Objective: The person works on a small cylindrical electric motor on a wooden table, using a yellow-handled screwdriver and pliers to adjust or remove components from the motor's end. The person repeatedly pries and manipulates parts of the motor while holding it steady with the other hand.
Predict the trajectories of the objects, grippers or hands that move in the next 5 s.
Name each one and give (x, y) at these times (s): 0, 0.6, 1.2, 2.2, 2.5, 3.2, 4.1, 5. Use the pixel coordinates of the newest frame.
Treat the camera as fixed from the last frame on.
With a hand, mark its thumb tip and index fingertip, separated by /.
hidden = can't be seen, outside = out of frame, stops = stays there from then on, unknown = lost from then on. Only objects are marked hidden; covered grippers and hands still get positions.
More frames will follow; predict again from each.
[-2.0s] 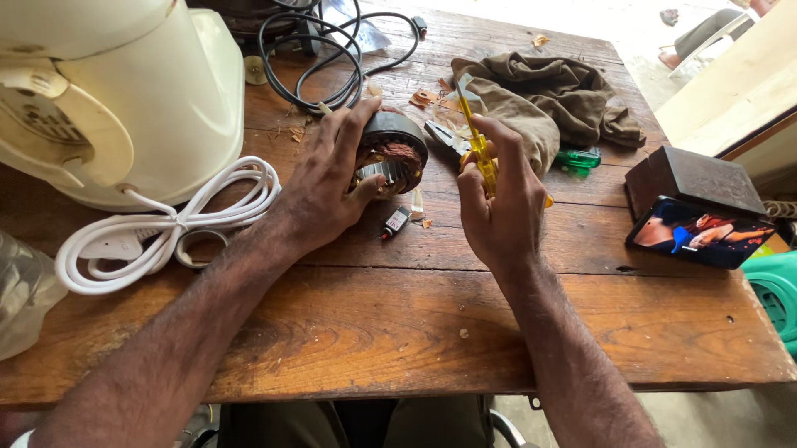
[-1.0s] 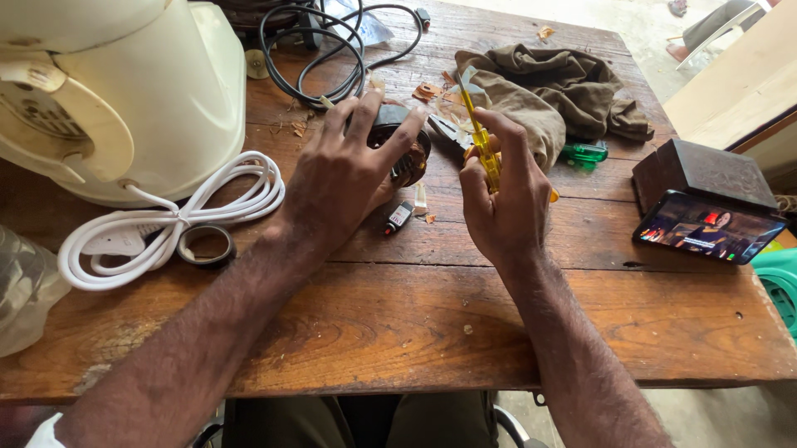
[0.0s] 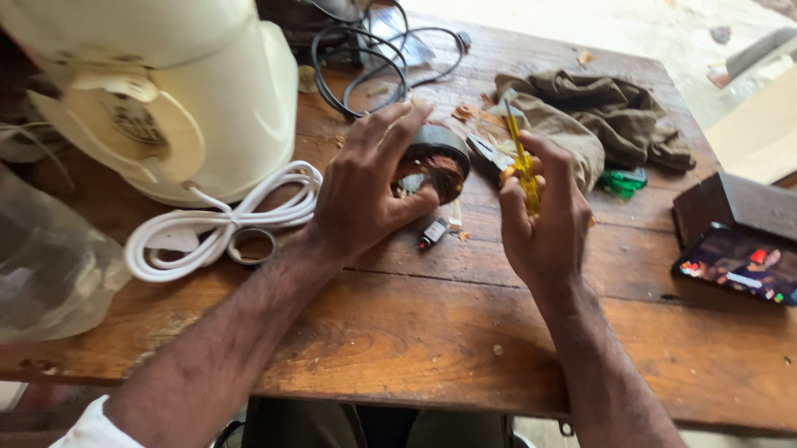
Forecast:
motor stator with copper windings: (432, 163) (382, 143) stops
yellow-handled screwdriver: (522, 162) (498, 168) (557, 114) (520, 165) (484, 175) (416, 163) (434, 156) (410, 167)
small white insulation strip: hidden hidden hidden (470, 207) (433, 202) (382, 176) (396, 141) (375, 132)
left hand: (436, 192)/(427, 107) (312, 51)/(296, 19) (377, 38)/(360, 29) (450, 231)/(461, 181) (401, 208)/(419, 178) (361, 181)/(370, 172) (370, 180)/(388, 156) (351, 149)/(370, 133)
right hand: (516, 176)/(527, 133) (495, 183)/(501, 141) (546, 122)/(565, 100) (508, 188)/(482, 186) (475, 192)/(447, 190) (404, 177)/(408, 172) (407, 150)/(418, 159) (379, 156)/(401, 140)

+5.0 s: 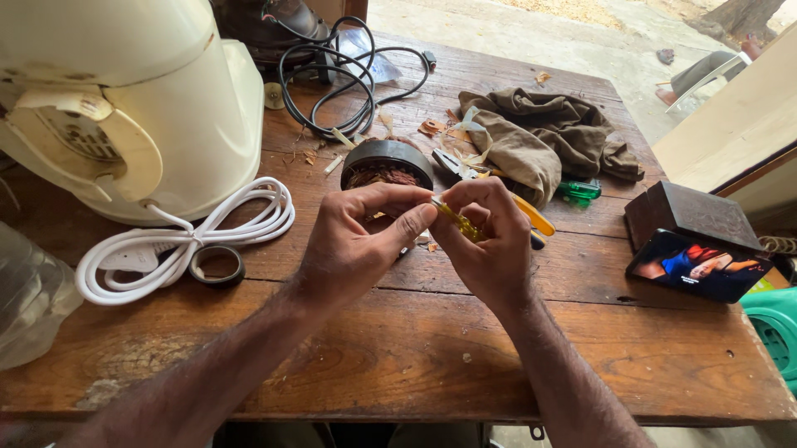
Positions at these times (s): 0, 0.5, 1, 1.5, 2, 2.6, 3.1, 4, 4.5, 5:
yellow-handled screwdriver: (458, 220) (471, 211) (460, 230) (470, 229) (468, 232) (471, 231) (476, 229) (487, 225) (498, 215) (493, 224)
small white insulation strip: (436, 199) (441, 192) (425, 190) (439, 200) (441, 203) (437, 203) (440, 197) (450, 190) (462, 188) (459, 197)
left hand: (429, 215)/(435, 200) (433, 223)/(442, 194) (424, 202)/(429, 177) (433, 209)/(439, 192) (433, 212)/(437, 196) (435, 209)/(441, 192) (442, 207)/(446, 185) (446, 205)/(450, 179) (449, 202)/(454, 173) (452, 207)/(457, 187)
right hand: (435, 213)/(450, 202) (441, 204)/(455, 201) (435, 221)/(437, 189) (445, 215)/(449, 197) (440, 216)/(448, 191) (446, 221)/(448, 186) (451, 219)/(454, 186) (460, 211)/(462, 182) (475, 201)/(478, 175) (461, 212)/(471, 189)

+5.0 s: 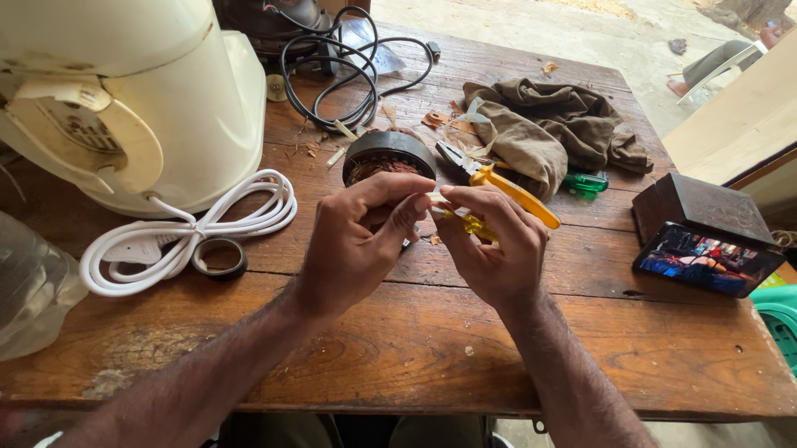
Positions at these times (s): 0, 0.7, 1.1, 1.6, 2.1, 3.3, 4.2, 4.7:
yellow-handled screwdriver: (471, 224) (448, 235) (479, 219) (488, 211) (484, 212) (483, 216) (491, 220) (524, 188)
small white insulation strip: (436, 197) (442, 197) (446, 197) (448, 189) (452, 189) (453, 194) (449, 179) hidden
left hand: (427, 207)/(434, 187) (428, 200)/(435, 184) (437, 200)/(453, 174) (444, 204)/(458, 173) (441, 209)/(451, 178) (441, 204)/(451, 177) (438, 196)/(441, 171) (427, 182)/(430, 162)
right hand: (440, 212)/(448, 189) (430, 231)/(429, 217) (452, 207)/(461, 186) (454, 195)/(458, 171) (453, 196)/(454, 174) (459, 203)/(463, 177) (462, 201)/(468, 175) (512, 171)/(516, 161)

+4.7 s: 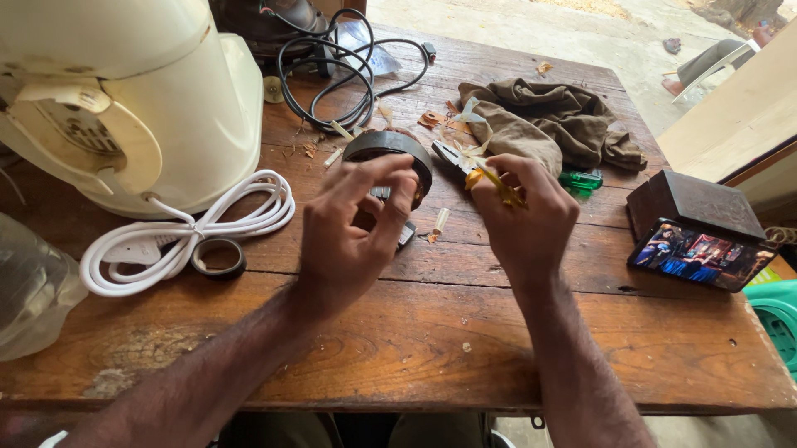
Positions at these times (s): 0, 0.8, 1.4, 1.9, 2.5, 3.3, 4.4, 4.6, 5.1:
yellow-handled screwdriver: (502, 188) (468, 202) (473, 207) (475, 203) (478, 187) (478, 185) (472, 186) stops
left hand: (407, 182)/(410, 164) (403, 194)/(404, 172) (396, 192)/(399, 169) (380, 183)/(378, 146) (382, 196)/(363, 120) (389, 197)/(358, 120) (385, 196)/(353, 117) stops
right hand: (491, 171)/(494, 163) (457, 206)/(470, 190) (459, 213)/(468, 198) (463, 203)/(472, 188) (465, 185)/(471, 161) (466, 178)/(479, 158) (457, 179)/(467, 158) stops

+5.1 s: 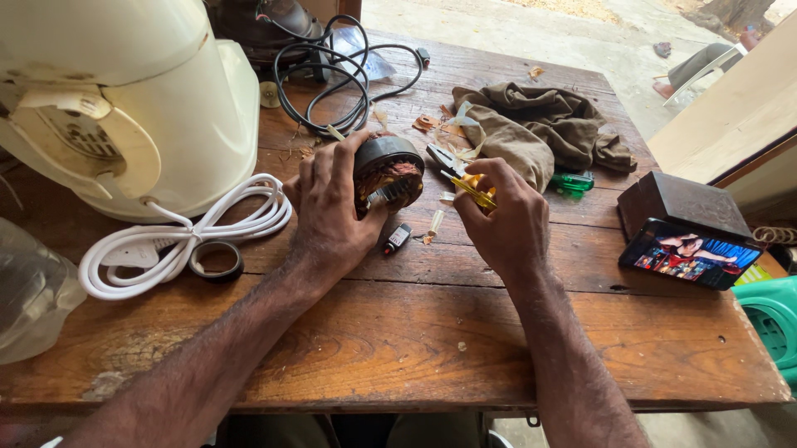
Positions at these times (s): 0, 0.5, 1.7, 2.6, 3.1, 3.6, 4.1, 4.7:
yellow-handled screwdriver: (476, 193) (476, 195) (473, 196) (494, 180) (483, 189) (482, 198) (476, 179) (468, 159)
right hand: (462, 188)/(472, 166) (461, 188)/(470, 167) (459, 189)/(469, 168) (479, 185)/(496, 164) (478, 193)/(486, 172) (487, 199)/(485, 170) (487, 189)/(478, 165) (462, 169)/(474, 142)

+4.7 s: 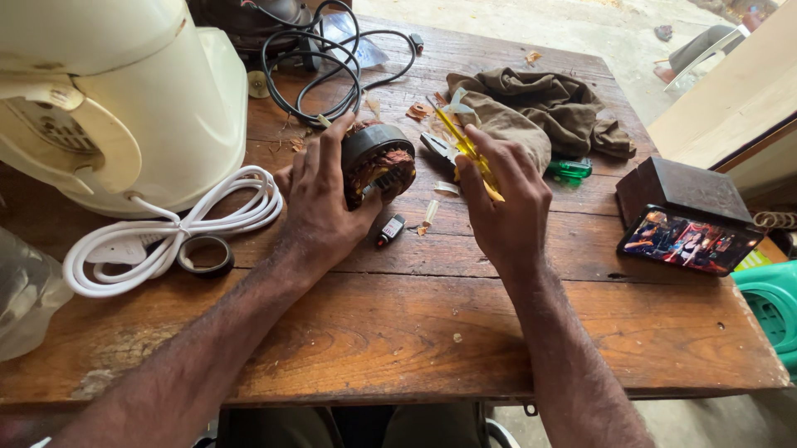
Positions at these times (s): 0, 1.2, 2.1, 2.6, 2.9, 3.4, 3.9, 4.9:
motor stator with copper windings: (377, 163) (359, 157) (343, 154) (338, 151) (336, 149) (332, 145) (333, 147) (333, 124)
yellow-handled screwdriver: (467, 147) (435, 203) (386, 206) (376, 204) (362, 207) (351, 199) (352, 197) (375, 185)
left hand: (385, 191)/(349, 112) (380, 194)/(333, 117) (359, 192)/(311, 109) (355, 191)/(307, 107) (357, 191)/(292, 101) (354, 191)/(289, 103) (355, 189)/(293, 106) (355, 177)/(292, 58)
right hand: (461, 158)/(474, 128) (418, 191)/(423, 190) (373, 204)/(376, 197) (363, 205)/(364, 196) (355, 214)/(346, 183) (353, 214)/(342, 184) (360, 217)/(347, 188) (364, 192)/(357, 154)

